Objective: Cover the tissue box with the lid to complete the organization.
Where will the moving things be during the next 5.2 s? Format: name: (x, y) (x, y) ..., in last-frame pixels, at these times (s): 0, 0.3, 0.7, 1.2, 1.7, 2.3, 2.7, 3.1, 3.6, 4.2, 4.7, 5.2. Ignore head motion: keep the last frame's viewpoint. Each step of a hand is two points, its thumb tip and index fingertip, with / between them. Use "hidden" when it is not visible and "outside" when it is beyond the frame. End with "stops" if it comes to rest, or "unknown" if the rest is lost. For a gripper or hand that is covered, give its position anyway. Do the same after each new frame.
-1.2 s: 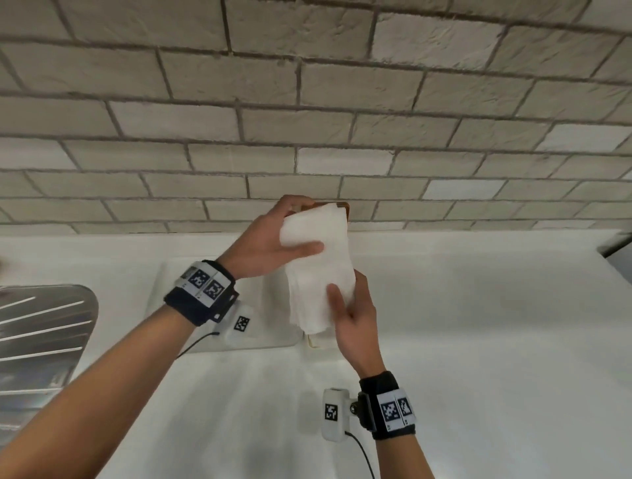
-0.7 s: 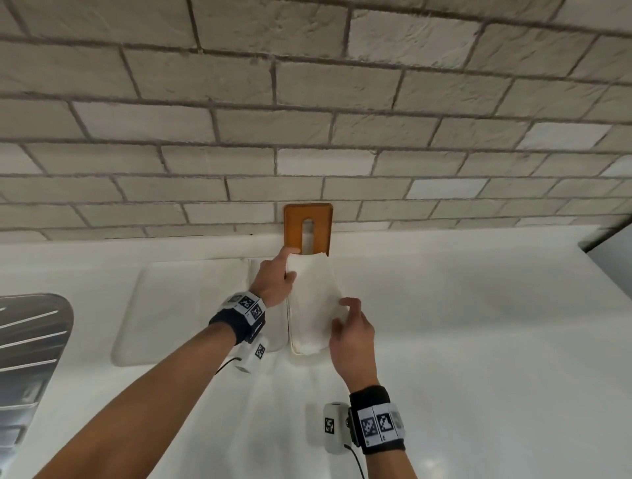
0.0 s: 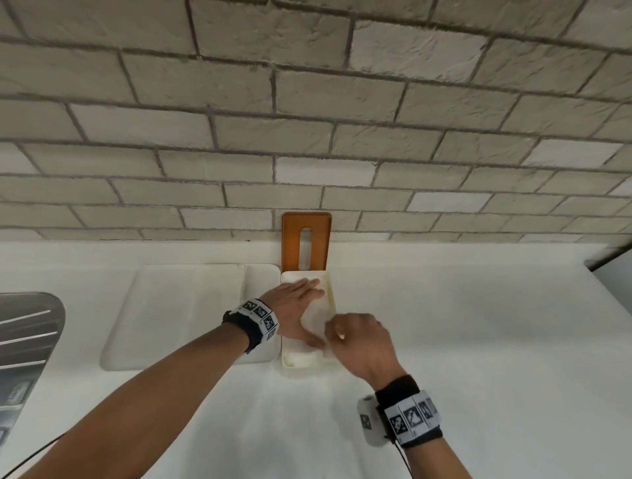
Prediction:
slotted wooden lid: (305, 244) (309, 242) (305, 242) (313, 243) (310, 311) (311, 321) stops
left hand: (323, 345)/(322, 287) (321, 362)/(319, 286) (320, 363)/(321, 291) (300, 364)/(328, 293) (261, 321)/(277, 310) (312, 281)/(300, 281) (312, 281)/(302, 276) (315, 282)/(303, 273) (330, 301)/(337, 287) (306, 314)/(296, 283) (300, 281)/(298, 281) (299, 308)/(305, 282)
right hand: (327, 323)/(332, 329) (329, 235)/(328, 222) (324, 231)/(316, 216) (336, 243)/(326, 229) (334, 343)/(320, 337) (276, 356)/(318, 338) (271, 350)/(340, 320) (269, 349)/(344, 323) (281, 344)/(343, 331) (318, 319)/(322, 291) (317, 290)/(318, 269) (311, 324)/(312, 310)

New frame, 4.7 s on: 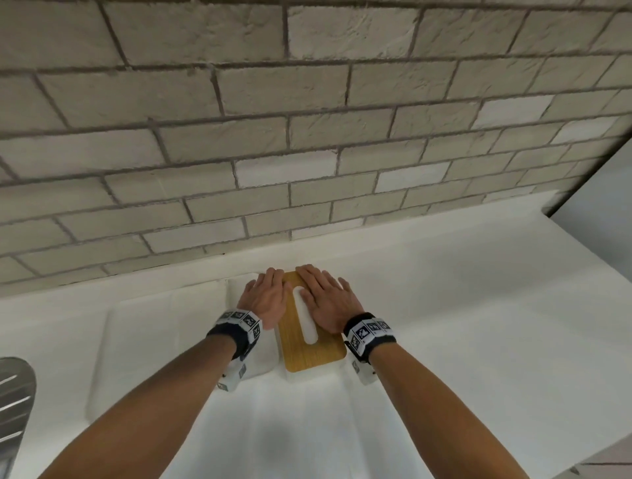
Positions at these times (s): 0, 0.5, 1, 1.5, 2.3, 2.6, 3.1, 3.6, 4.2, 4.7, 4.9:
stack of white tissues: (306, 317) (306, 317) (314, 340) (309, 334) (303, 328) (306, 321) (298, 314) (300, 315) (307, 315) (312, 307) (304, 303)
left hand: (285, 283)/(282, 283) (289, 310)/(290, 283) (289, 314)/(289, 285) (288, 315)/(289, 284) (289, 312)/(288, 285) (289, 311)/(288, 284) (289, 312)/(289, 284) (291, 314)/(288, 284) (294, 290)/(294, 290) (297, 291)/(303, 281) (273, 275)/(290, 283)
right hand: (303, 288)/(300, 268) (305, 323)/(302, 309) (305, 317)/(307, 318) (302, 310)/(308, 306) (301, 302)/(310, 305) (314, 290)/(321, 291) (304, 321)/(313, 325) (296, 333)/(307, 337) (319, 352)/(314, 353) (306, 347)/(312, 346) (309, 351)/(301, 352)

